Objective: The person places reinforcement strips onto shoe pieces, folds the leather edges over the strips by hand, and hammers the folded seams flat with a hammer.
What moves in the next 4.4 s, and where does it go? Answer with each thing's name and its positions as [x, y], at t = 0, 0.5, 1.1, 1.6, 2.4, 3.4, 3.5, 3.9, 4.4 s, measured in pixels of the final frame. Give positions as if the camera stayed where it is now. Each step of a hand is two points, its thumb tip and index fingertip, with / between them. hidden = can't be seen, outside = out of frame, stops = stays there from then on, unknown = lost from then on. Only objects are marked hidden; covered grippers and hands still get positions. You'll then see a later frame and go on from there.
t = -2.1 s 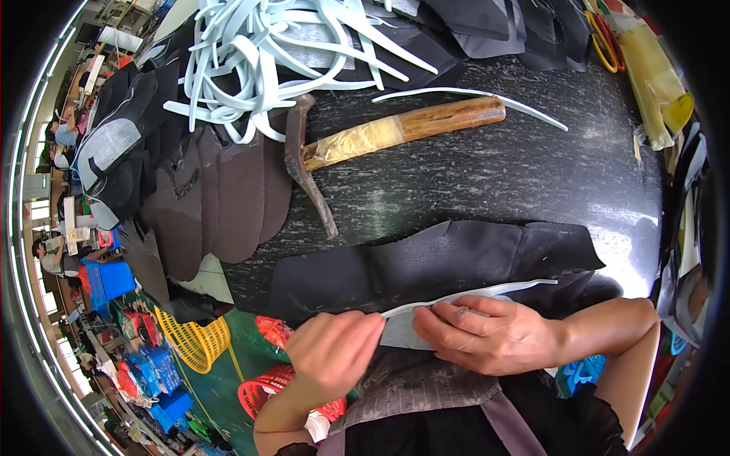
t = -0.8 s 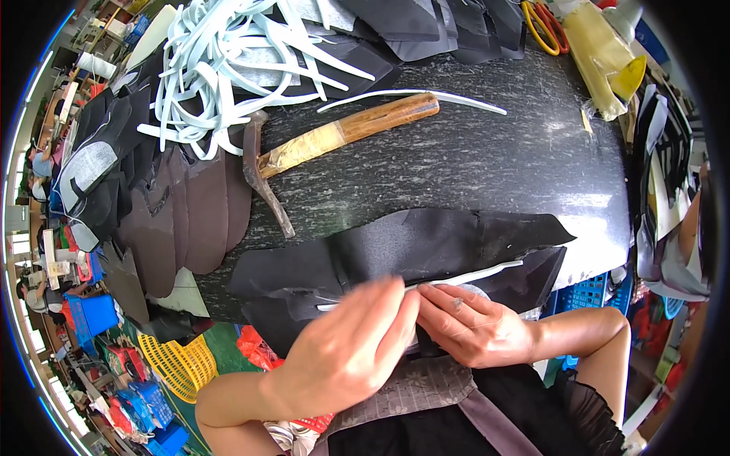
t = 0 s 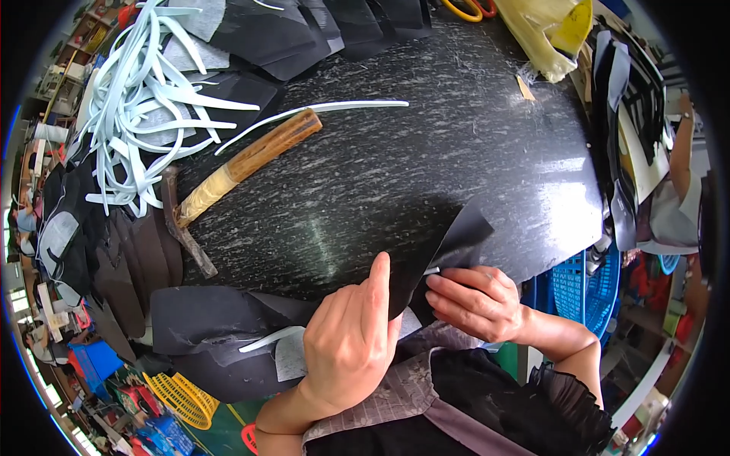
black leather shoe piece: [314, 319] [351, 322] [357, 315] [321, 305] [357, 319] [355, 320] [354, 322] [342, 322] [351, 324]
pale blue reinforcement strip: [285, 333] [278, 360] [280, 343] [282, 328] [277, 355] hidden hidden hidden hidden
left hand: [391, 304]/[387, 254] [398, 331]/[416, 304] [397, 331]/[412, 291] [404, 275]/[403, 271] [411, 313]/[423, 284] [325, 332]/[330, 322] [327, 334]/[318, 330] [313, 335]/[313, 310] [333, 333]/[334, 319]
right hand: [446, 310]/[429, 293] [445, 314]/[431, 292] [476, 294]/[462, 281] [475, 279]/[448, 267] [478, 281]/[462, 261] [427, 336]/[388, 314] [425, 334]/[387, 314] [412, 335]/[384, 305] [402, 339]/[365, 323]

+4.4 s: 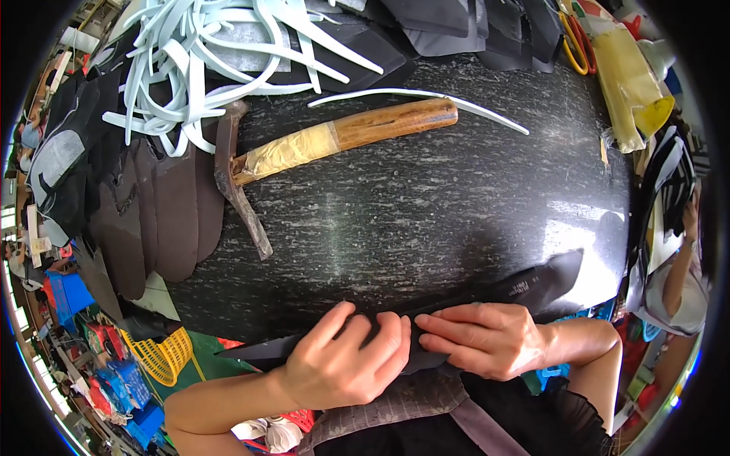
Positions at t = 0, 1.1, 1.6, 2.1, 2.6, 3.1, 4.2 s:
black leather shoe piece: [413, 333] [386, 329] [393, 325] [418, 322] [430, 320] [449, 319] [413, 320]
left hand: [392, 339]/[397, 325] [321, 347]/[329, 326] [307, 338]/[317, 325] [318, 360]/[322, 342] [294, 352]/[311, 339] [289, 355]/[297, 343] [363, 367]/[389, 338]
right hand: [456, 354]/[430, 334] [400, 363]/[398, 347] [386, 366]/[358, 340] [401, 369]/[364, 345] [396, 366]/[351, 356] [386, 371]/[338, 349] [464, 351]/[445, 333]

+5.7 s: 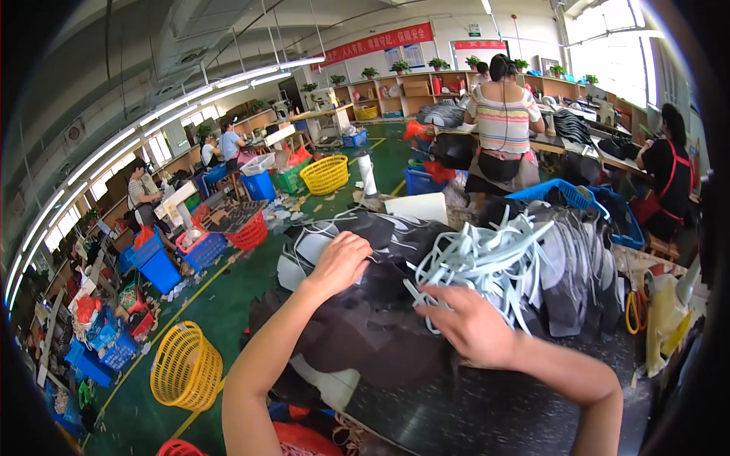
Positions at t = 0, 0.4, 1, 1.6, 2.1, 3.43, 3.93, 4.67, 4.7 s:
wooden-handled hammer: [493, 360] [493, 360] [484, 357] [565, 424] [560, 448] [547, 453] [567, 449] [554, 432] [555, 434]
black leather shoe piece with grey lining: [342, 245] [223, 236] outside [470, 446] [477, 455] outside [494, 454] stops
left hand: [364, 263]/[366, 256] [163, 239]/[169, 235] [405, 452]/[432, 439] [466, 437]/[486, 419] [478, 446]/[492, 441] outside/[512, 451] [495, 435]/[504, 429] [489, 441]/[495, 435] [488, 442]/[496, 435]
right hand: [436, 322]/[420, 307] [333, 259]/[337, 239] [477, 367]/[477, 348] [545, 438]/[548, 420] outside/[542, 445] outside/[522, 455] [545, 451]/[554, 427] [531, 442]/[532, 417] [532, 442]/[531, 417]

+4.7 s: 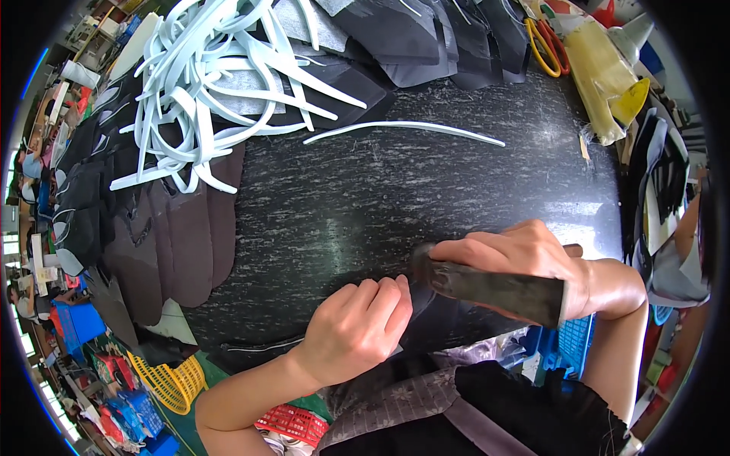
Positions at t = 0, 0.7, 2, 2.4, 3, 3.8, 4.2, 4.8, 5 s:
wooden-handled hammer: [502, 286] [485, 307] [482, 296] [469, 312] [438, 323] [434, 313] [404, 339] [378, 355] [374, 351]
black leather shoe piece with grey lining: [413, 325] [394, 340] [398, 322] [385, 334] [352, 347] [366, 342] [338, 358] [315, 371] [318, 371]
left hand: [394, 300]/[398, 288] [372, 331]/[380, 307] [381, 307]/[390, 293] [367, 321]/[373, 308] [341, 341]/[335, 325] [351, 327]/[350, 311] [330, 338]/[326, 323] [307, 343]/[305, 330] [306, 345]/[305, 333]
right hand: [464, 303]/[440, 258] [448, 304]/[425, 274] [450, 298]/[416, 265] [432, 312]/[400, 283] [406, 320]/[383, 303] [399, 317]/[390, 294] [381, 327]/[377, 313] [348, 346]/[338, 324] [352, 341]/[323, 314]

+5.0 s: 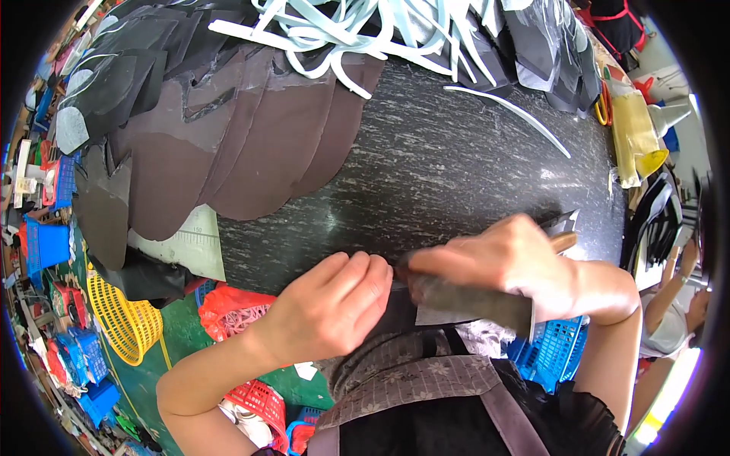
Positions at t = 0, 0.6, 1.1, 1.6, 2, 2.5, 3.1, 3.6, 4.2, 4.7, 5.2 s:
wooden-handled hammer: [479, 293] [469, 289] [463, 290] [434, 298] [559, 276] [601, 93] [173, 17] [169, 31] [540, 239] [538, 222] [535, 233]
black leather shoe piece with grey lining: [420, 313] [411, 307] [412, 308] [451, 313] [500, 261] [571, 59] [602, 94] stops
black leather shoe piece with grey lining: hidden hidden hidden hidden hidden hidden [90, 90] [90, 307] [454, 268] [463, 270] [473, 281]
left hand: [369, 294]/[381, 277] [353, 292]/[358, 271] [347, 300]/[352, 268] [335, 305]/[347, 278] [290, 218]/[298, 211] [179, 114]/[174, 111] [110, 102]/[95, 88] [95, 333]/[55, 275] [446, 238]/[459, 202] [439, 232]/[457, 210] [436, 252]/[450, 233]
right hand: [450, 285]/[431, 250] [421, 297]/[401, 256] [436, 292]/[394, 252] [411, 285]/[418, 268] [553, 271]/[556, 256] [592, 96]/[605, 86] [109, 66]/[119, 51] [133, 52]/[131, 41] [517, 256]/[503, 216] [514, 231]/[498, 184] [510, 236]/[486, 197]

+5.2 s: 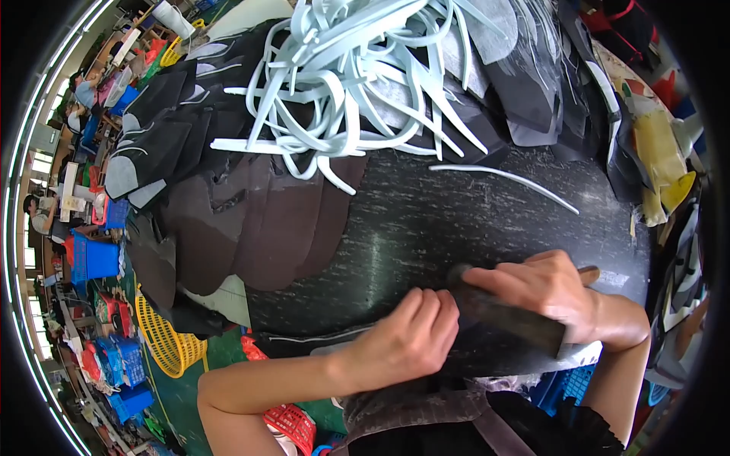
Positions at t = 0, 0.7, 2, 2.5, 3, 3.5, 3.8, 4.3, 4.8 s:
wooden-handled hammer: [519, 308] [482, 334] [478, 325] [446, 336] [483, 329] [448, 346] [440, 341] [421, 335] [399, 326]
black leather shoe piece with grey lining: [456, 348] [433, 354] [433, 346] [412, 354] [433, 349] [423, 357] [417, 359] [403, 352] [421, 353]
left hand: [426, 319]/[438, 303] [386, 332]/[402, 322] [389, 329]/[396, 311] [366, 342]/[362, 328] [384, 335]/[393, 321] [373, 331]/[375, 316] [352, 332]/[360, 314] [341, 329]/[343, 315] [330, 337]/[333, 318]
right hand: [494, 309]/[468, 274] [456, 325]/[458, 303] [453, 315]/[450, 295] [416, 332]/[419, 317] [452, 324]/[446, 304] [422, 337]/[424, 320] [416, 330]/[418, 314] [400, 328]/[395, 311] [367, 323]/[378, 307]

